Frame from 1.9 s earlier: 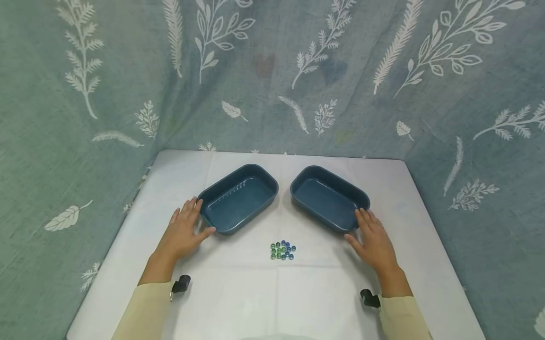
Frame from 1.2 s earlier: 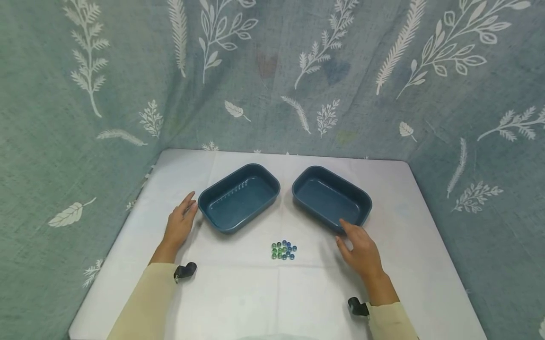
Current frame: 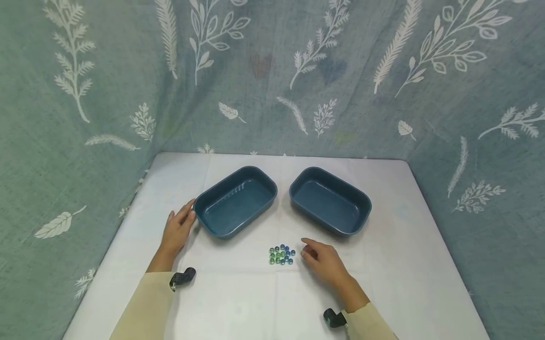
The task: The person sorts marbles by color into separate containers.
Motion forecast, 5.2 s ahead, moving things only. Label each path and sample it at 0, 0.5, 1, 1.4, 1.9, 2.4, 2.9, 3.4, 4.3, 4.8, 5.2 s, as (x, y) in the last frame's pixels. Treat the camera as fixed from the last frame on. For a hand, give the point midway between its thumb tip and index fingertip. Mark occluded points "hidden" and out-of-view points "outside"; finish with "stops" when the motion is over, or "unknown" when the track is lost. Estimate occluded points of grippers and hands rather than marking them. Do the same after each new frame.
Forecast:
blue glass marble: (293, 252) (293, 252) (293, 252) (293, 252) (297, 247) (302, 239) (314, 226) (325, 202) (324, 178) (317, 183) (314, 184)
right hand: (292, 246) (285, 247) (284, 251) (281, 251) (286, 246) (290, 240) (302, 223) (313, 200) (311, 177) (306, 182) (303, 182)

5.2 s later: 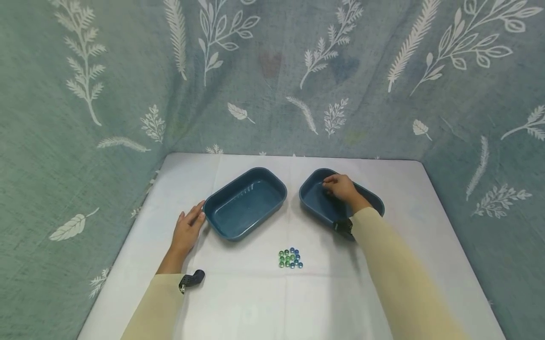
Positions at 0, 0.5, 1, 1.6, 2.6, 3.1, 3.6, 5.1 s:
right hand: (313, 183) (311, 185) (307, 187) (308, 188) (312, 186) (314, 200) (309, 218) (286, 247)

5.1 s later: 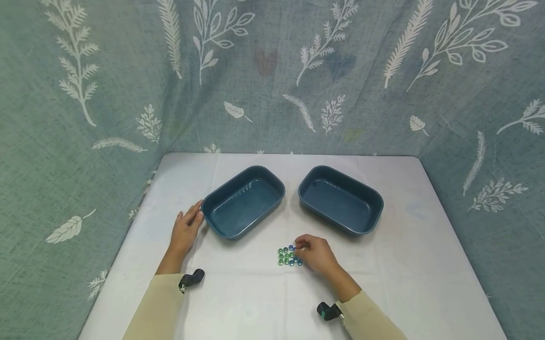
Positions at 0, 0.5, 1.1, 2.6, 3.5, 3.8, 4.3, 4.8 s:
blue glass marble: (295, 248) (295, 247) (299, 237) (338, 193) (337, 187) (337, 189) stops
right hand: (285, 246) (284, 244) (289, 235) (328, 192) (327, 183) (326, 185) (324, 188) (324, 190)

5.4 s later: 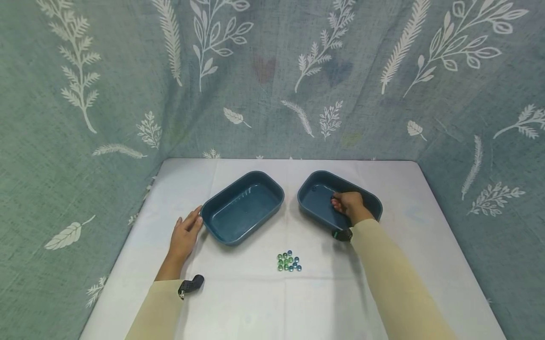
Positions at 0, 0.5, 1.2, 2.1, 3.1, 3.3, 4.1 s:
right hand: (323, 196) (324, 194) (319, 222) (298, 250) (288, 266) (286, 267) (294, 260)

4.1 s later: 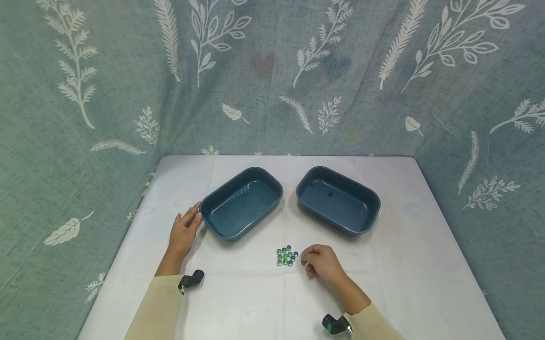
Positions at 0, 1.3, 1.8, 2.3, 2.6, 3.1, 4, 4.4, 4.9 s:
blue glass marble: (303, 263) (330, 208) (338, 196) (340, 191) (340, 191) (335, 196) hidden hidden hidden
right hand: (292, 255) (319, 205) (328, 193) (329, 189) (330, 188) (324, 193) (321, 193) (322, 191) (323, 196)

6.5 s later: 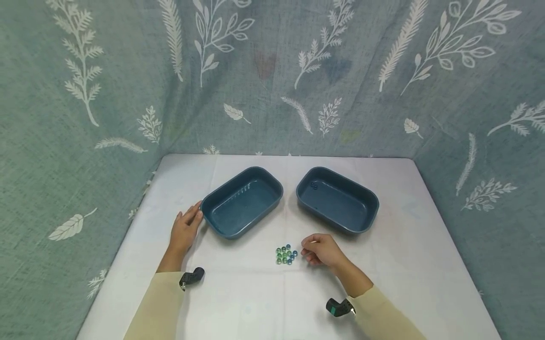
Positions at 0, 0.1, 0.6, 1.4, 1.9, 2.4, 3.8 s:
blue glass marble: (295, 253) (295, 253) (295, 253) (295, 256) (297, 252) (300, 251) (327, 214)
right hand: (292, 244) (291, 245) (290, 247) (286, 250) (286, 250) (289, 248) (316, 212)

